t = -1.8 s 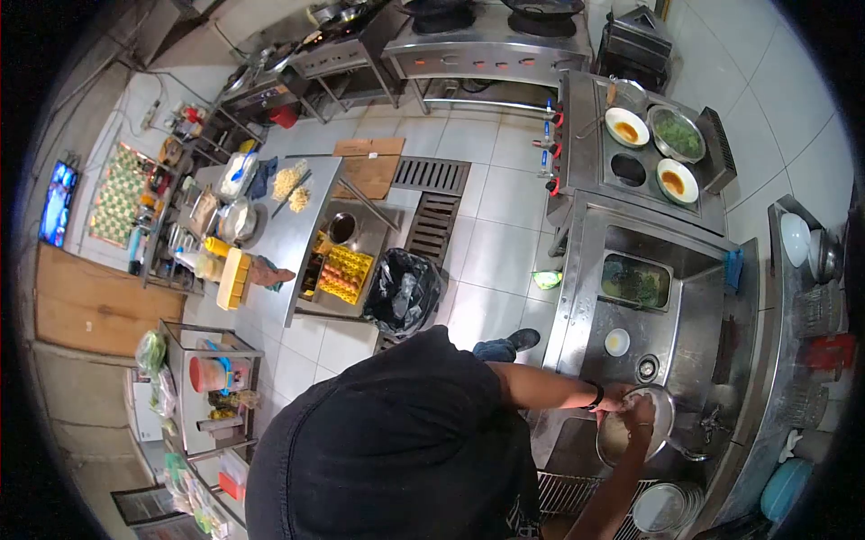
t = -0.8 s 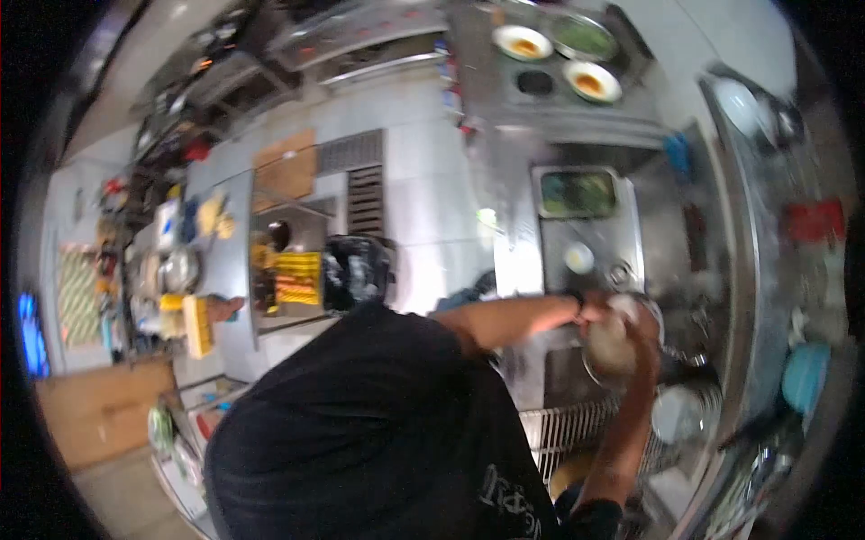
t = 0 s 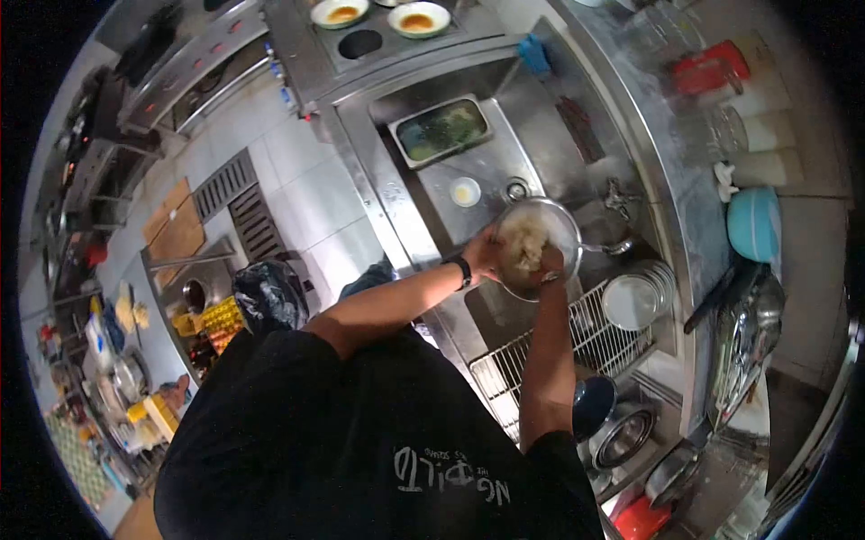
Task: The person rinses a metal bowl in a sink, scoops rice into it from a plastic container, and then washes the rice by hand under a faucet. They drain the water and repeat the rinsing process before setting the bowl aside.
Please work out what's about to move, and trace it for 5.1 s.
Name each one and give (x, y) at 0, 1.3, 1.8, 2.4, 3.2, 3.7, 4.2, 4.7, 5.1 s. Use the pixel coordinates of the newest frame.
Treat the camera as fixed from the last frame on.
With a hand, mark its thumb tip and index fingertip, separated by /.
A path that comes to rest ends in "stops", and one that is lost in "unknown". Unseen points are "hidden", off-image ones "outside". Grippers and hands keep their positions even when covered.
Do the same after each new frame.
left hand: (506, 236)/(511, 224) (513, 234)/(512, 222) (506, 228)/(506, 217) (507, 233)/(508, 219) (516, 213)/(519, 216) (518, 215)/(524, 214) (513, 261)/(512, 231) (510, 257)/(515, 236) (494, 248)/(500, 227)
right hand: (532, 245)/(539, 230) (533, 233)/(540, 218) (543, 222)/(545, 236) (528, 235)/(531, 222) (543, 225)/(549, 230) (534, 232)/(537, 225) (537, 229)/(549, 220) (583, 224)/(574, 231) (591, 222)/(588, 225)

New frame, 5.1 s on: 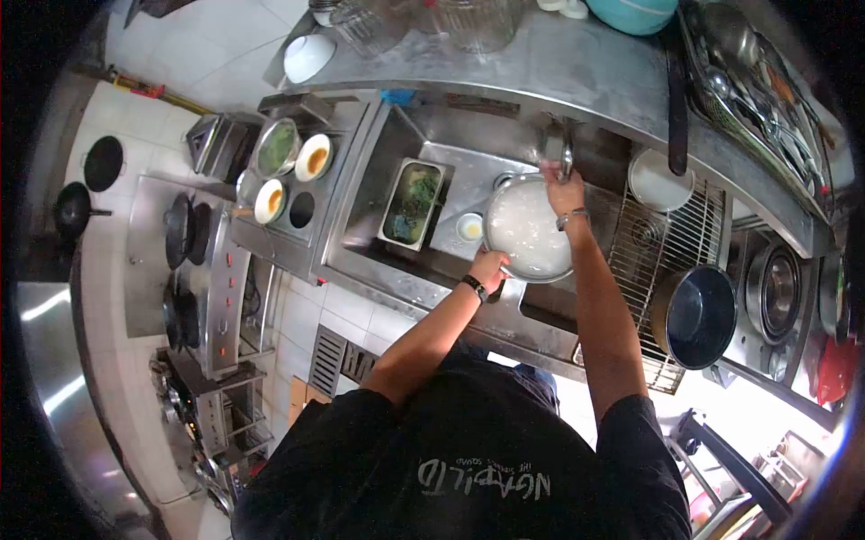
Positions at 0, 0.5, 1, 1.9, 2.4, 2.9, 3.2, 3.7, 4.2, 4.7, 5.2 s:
metal bowl of rice: (534, 228) (527, 254) (522, 270) (526, 270) (526, 267) (530, 233) (535, 224) stops
curved chrome faucet spout: (566, 154) (609, 157) (589, 153) (589, 153) (589, 153) (617, 152) (566, 157) (554, 171) stops
left hand: (505, 257)/(498, 237) (492, 279)/(492, 260) (480, 292)/(481, 268) (487, 281)/(487, 257) (486, 278)/(488, 254) (504, 259)/(501, 246) (514, 247)/(504, 232) (504, 248)/(495, 231) (510, 245)/(504, 231) (509, 244)/(494, 229) (406, 390)/(406, 378)
right hand: (542, 164)/(547, 166) (599, 177)/(602, 190) (554, 250)/(553, 248) (569, 226)/(556, 226) (562, 232)/(554, 236) (607, 173)/(599, 174) (545, 164)/(537, 172) (534, 226)/(527, 210) (547, 199)/(550, 203) (555, 172)/(555, 178) (523, 181)/(536, 191)

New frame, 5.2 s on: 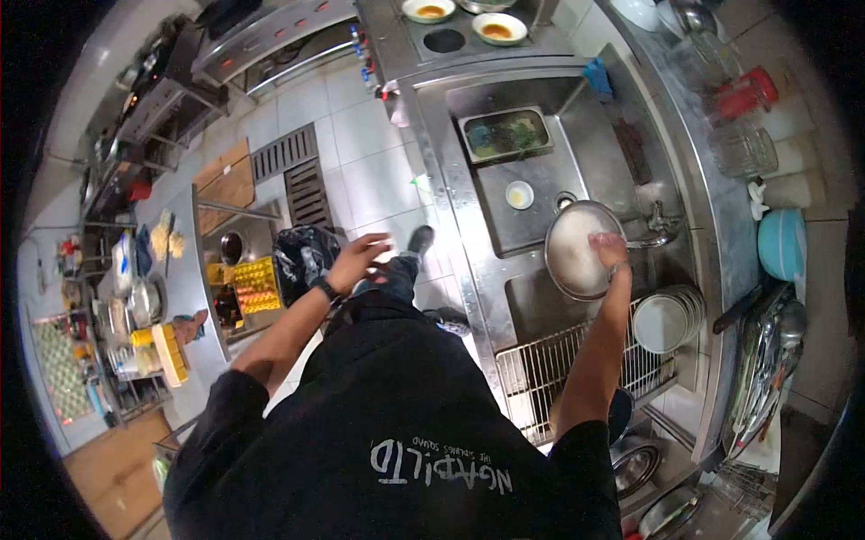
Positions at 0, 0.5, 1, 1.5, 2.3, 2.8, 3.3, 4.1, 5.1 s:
left hand: (385, 243)/(389, 235) (289, 291)/(292, 292) (274, 267)/(280, 267) (269, 247)/(278, 252) (190, 163)/(201, 172) (130, 181)/(132, 182) (118, 204)/(119, 208) (102, 209)/(106, 212) (100, 197)/(105, 200)
right hand: (605, 221)/(602, 235) (630, 256)/(630, 261) (624, 277)/(628, 277) (464, 22)/(481, 19) (183, 80)/(184, 78) (185, 106)/(191, 96) (122, 128)/(127, 129) (127, 116)/(129, 121) (126, 115)/(127, 120)

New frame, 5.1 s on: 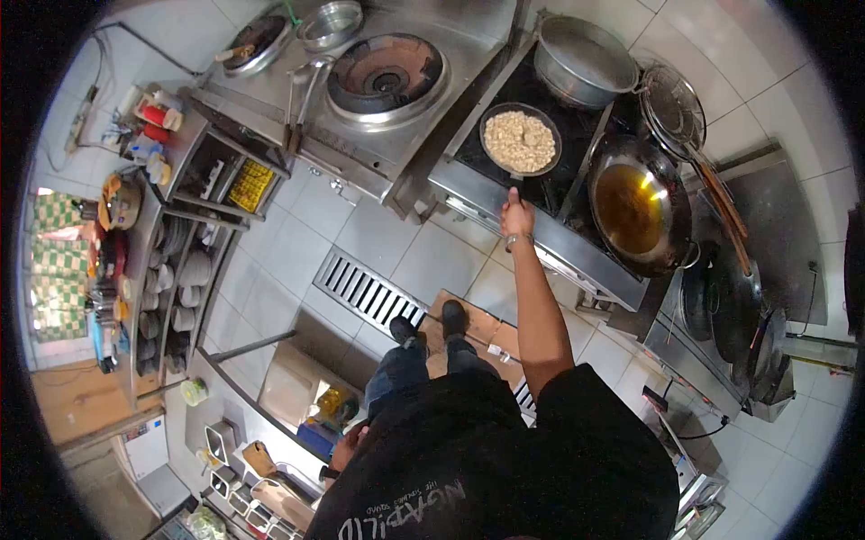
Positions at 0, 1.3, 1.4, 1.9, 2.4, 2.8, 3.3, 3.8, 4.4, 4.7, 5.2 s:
left hand: (365, 427)/(368, 418) (410, 347)/(407, 333) (438, 342)/(433, 327) (559, 386)/(556, 377) (604, 455)/(597, 445) (637, 485)/(628, 474) outside outside outside stops
right hand: (515, 186)/(510, 206) (520, 443)/(523, 446) (504, 461)/(508, 466) (470, 462)/(467, 464) (588, 536)/(577, 533) outside outside outside outside outside outside

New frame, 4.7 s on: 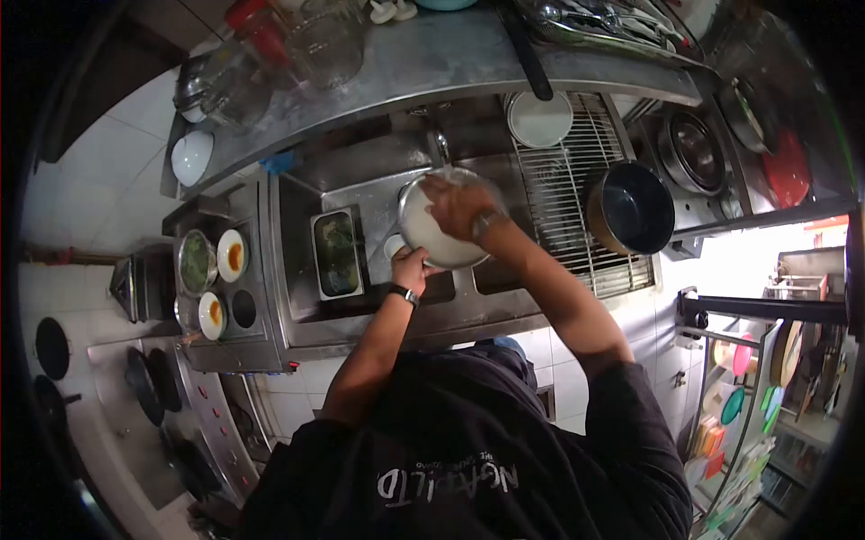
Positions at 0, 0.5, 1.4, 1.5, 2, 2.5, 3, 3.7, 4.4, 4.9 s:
metal bowl of rice: (450, 219) (446, 231) (453, 226) (453, 225) (456, 220) (456, 217) (443, 222) (446, 203) stops
left hand: (426, 247)/(426, 240) (419, 268)/(418, 261) (425, 261)/(425, 254) (426, 260)/(425, 252) (431, 253)/(432, 245) (431, 249)/(432, 241) (422, 259)/(421, 252) (439, 232)/(441, 228) (440, 234)/(440, 226) (434, 229)/(437, 224)
right hand: (442, 204)/(438, 183) (473, 200)/(465, 185) (479, 203)/(470, 206) (485, 197)/(475, 202) (492, 192)/(487, 196) (490, 194)/(487, 198) (498, 187)/(500, 187) (441, 197)/(451, 181) (460, 195)/(451, 180) (450, 203)/(448, 189)

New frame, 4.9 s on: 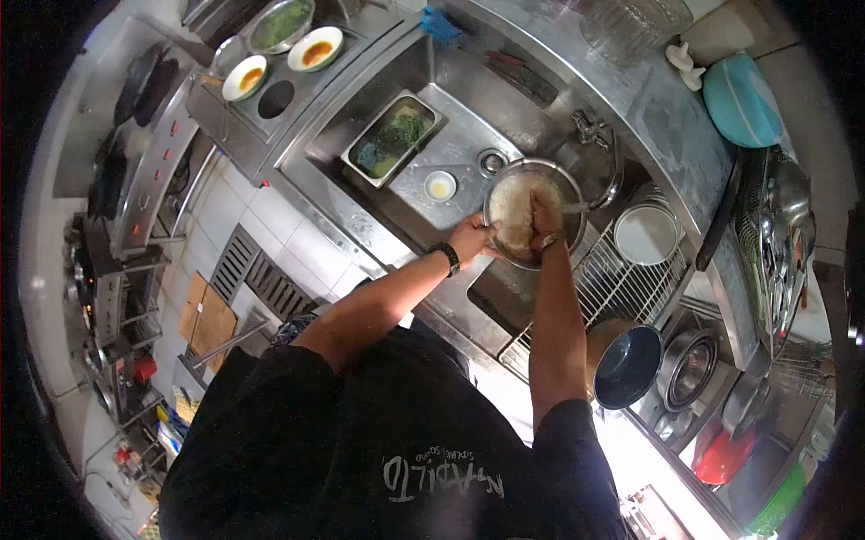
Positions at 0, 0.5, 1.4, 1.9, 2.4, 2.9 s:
left hand: (500, 219)/(505, 217) (498, 201)/(499, 202) (497, 194)/(498, 201) stops
right hand: (521, 207)/(530, 195) (514, 194)/(518, 173) (522, 198)/(528, 187) (537, 192)/(547, 182) (526, 203)/(534, 192) (542, 190)/(549, 186)

